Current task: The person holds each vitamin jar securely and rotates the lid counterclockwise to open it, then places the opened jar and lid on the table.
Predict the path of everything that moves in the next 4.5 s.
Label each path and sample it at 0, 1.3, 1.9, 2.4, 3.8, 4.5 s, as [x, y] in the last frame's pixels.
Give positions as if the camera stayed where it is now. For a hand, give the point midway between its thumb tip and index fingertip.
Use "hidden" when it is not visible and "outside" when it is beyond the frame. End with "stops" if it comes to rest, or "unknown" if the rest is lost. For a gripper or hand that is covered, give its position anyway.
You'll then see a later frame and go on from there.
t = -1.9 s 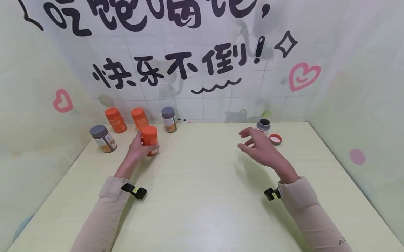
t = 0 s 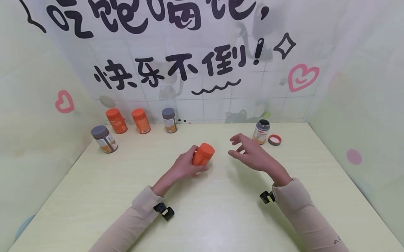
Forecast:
orange vitamin jar: [200, 160] [218, 169] stops
orange jar lid: [206, 150] [227, 158] stops
left hand: [200, 159] [220, 170] stops
right hand: [224, 146] [219, 161] [220, 162] [220, 164] stops

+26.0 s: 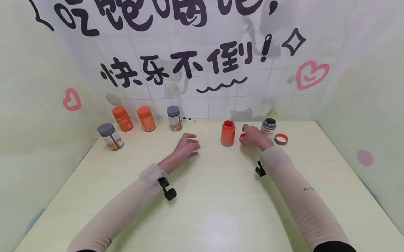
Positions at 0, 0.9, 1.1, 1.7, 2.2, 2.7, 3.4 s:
large vitamin jar with gray lid: [110, 137] [110, 137] [110, 137] [110, 137] [109, 136] [119, 137] [160, 146]
left hand: [192, 140] [120, 145] [106, 143] [100, 133] [105, 132] [116, 131] [160, 140]
right hand: [236, 136] [238, 134] [236, 136] [232, 149] [231, 151] [229, 154] [227, 155]

